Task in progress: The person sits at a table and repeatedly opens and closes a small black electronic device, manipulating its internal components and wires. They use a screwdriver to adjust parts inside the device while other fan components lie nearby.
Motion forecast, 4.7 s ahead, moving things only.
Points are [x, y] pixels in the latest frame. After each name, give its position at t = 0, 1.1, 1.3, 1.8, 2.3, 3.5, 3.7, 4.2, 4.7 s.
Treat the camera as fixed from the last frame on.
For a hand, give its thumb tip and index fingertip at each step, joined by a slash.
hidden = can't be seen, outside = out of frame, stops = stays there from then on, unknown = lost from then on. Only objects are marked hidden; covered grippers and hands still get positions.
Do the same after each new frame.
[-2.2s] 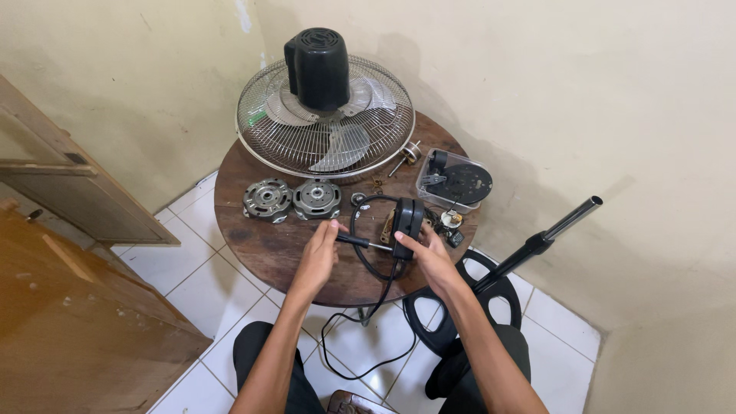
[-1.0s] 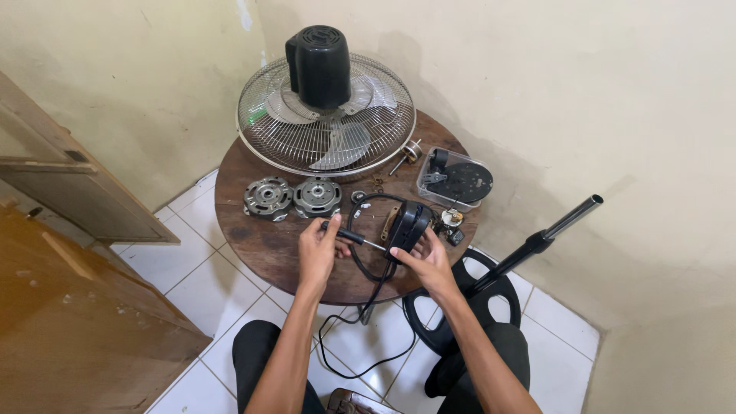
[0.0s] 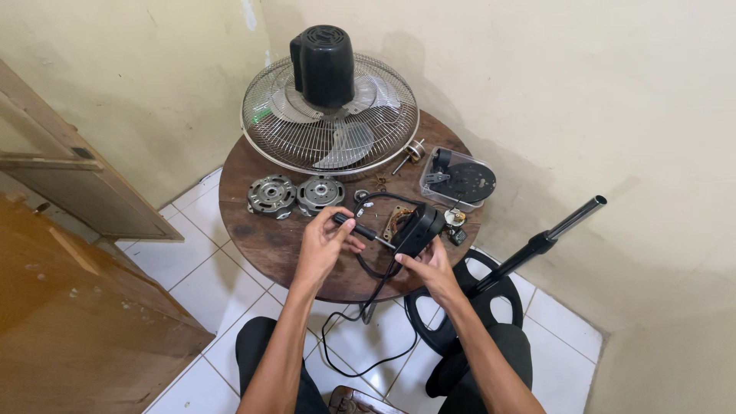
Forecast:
black-handled screwdriver: [366, 232] [363, 255] [371, 253] [372, 262] [377, 262] [370, 263] [367, 261] [366, 264] [371, 260]
black fan switch housing with cord: [417, 231] [409, 235] [413, 233] [417, 243] [418, 241] [413, 241] [408, 238] [408, 249] [402, 239]
left hand: [353, 221]/[354, 213] [371, 253]/[367, 252] [374, 271]/[375, 249] [379, 266]/[372, 260] [385, 265]/[379, 261] [378, 264]/[380, 263] [369, 273]/[375, 256] [378, 271]/[375, 265] [366, 266]/[373, 257]
right hand: [399, 258]/[412, 226] [400, 271]/[405, 229] [405, 265]/[407, 232] [406, 277]/[410, 237] [405, 275]/[409, 234] [398, 278]/[407, 232] [395, 271]/[403, 229] [393, 282]/[400, 236] [388, 274]/[398, 233]

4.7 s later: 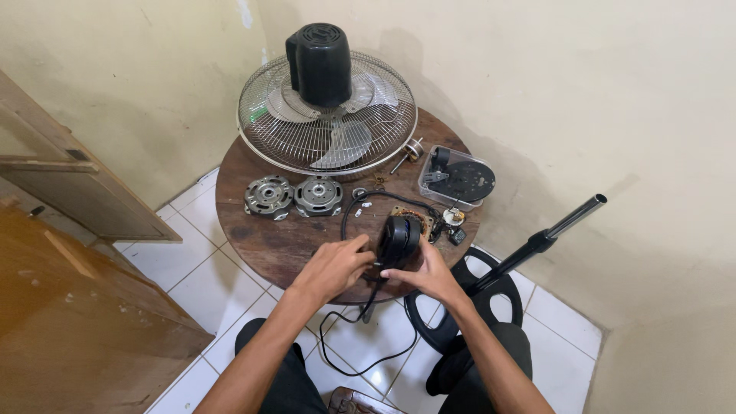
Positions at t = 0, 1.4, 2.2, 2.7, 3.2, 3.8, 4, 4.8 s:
black-handled screwdriver: [368, 262] [369, 264] [377, 235] [372, 240] [375, 250] [370, 253] stops
black fan switch housing with cord: [399, 241] [402, 246] [409, 211] [405, 221] [404, 227] [405, 225] [410, 228] [411, 237]
left hand: [364, 268]/[370, 259] [368, 268]/[373, 256] [378, 238]/[380, 232] [377, 251]/[380, 237] [375, 257]/[375, 248] [376, 264]/[375, 243] [374, 259]/[378, 248] [373, 262]/[377, 252]
right hand: [385, 276]/[396, 235] [390, 280]/[398, 234] [401, 240]/[404, 212] [395, 250]/[404, 214] [394, 262]/[401, 217] [394, 258]/[402, 216] [398, 259]/[404, 218] [401, 268]/[406, 231]

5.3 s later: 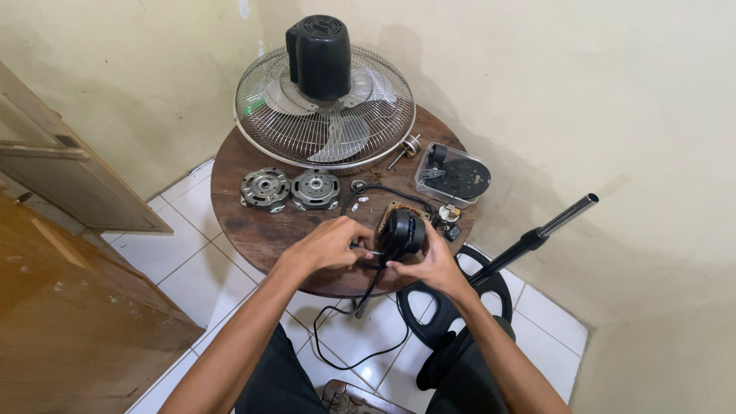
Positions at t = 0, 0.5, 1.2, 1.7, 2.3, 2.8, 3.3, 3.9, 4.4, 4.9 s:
black fan switch housing with cord: [401, 235] [396, 250] [402, 239] [404, 233] [403, 231] [396, 234] [397, 237] [394, 236] stops
left hand: [368, 257]/[370, 245] [364, 250]/[368, 254] [369, 251]/[373, 239] [360, 254]/[368, 224] [369, 260]/[367, 233] [357, 250]/[357, 234] [360, 248]/[360, 239] [360, 252]/[358, 240] [354, 249]/[360, 244] [366, 252]/[365, 243]
right hand: [390, 268]/[402, 216] [388, 276]/[395, 228] [387, 263]/[401, 217] [387, 260]/[404, 216] [387, 260]/[405, 216] [382, 261]/[398, 216] stops

